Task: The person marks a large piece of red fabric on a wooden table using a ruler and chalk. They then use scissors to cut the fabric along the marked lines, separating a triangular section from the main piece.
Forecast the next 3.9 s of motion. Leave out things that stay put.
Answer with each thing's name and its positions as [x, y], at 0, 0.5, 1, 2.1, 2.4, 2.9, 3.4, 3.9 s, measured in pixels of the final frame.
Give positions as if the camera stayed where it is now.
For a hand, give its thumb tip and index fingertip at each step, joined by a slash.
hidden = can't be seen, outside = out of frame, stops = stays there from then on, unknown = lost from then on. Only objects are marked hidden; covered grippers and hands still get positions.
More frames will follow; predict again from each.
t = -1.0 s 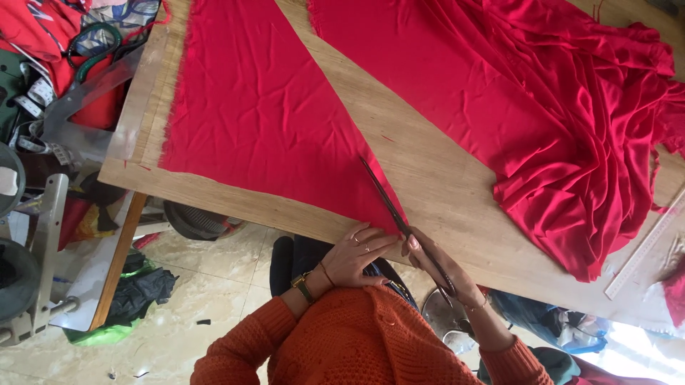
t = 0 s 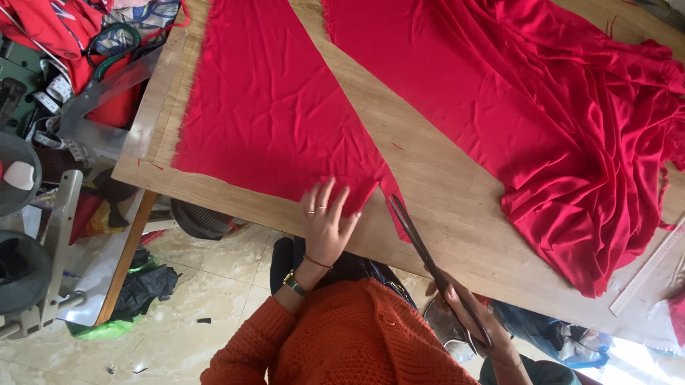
large dark tailor's scissors: [435, 272] [450, 287] hidden [416, 232] [417, 232] [420, 236] [399, 211] [395, 208]
left hand: [359, 212]/[348, 189] [372, 205]/[371, 206] [377, 203]/[373, 192] [371, 205]/[374, 200] stops
right hand: [446, 287]/[425, 294] [465, 309]/[451, 288] unknown

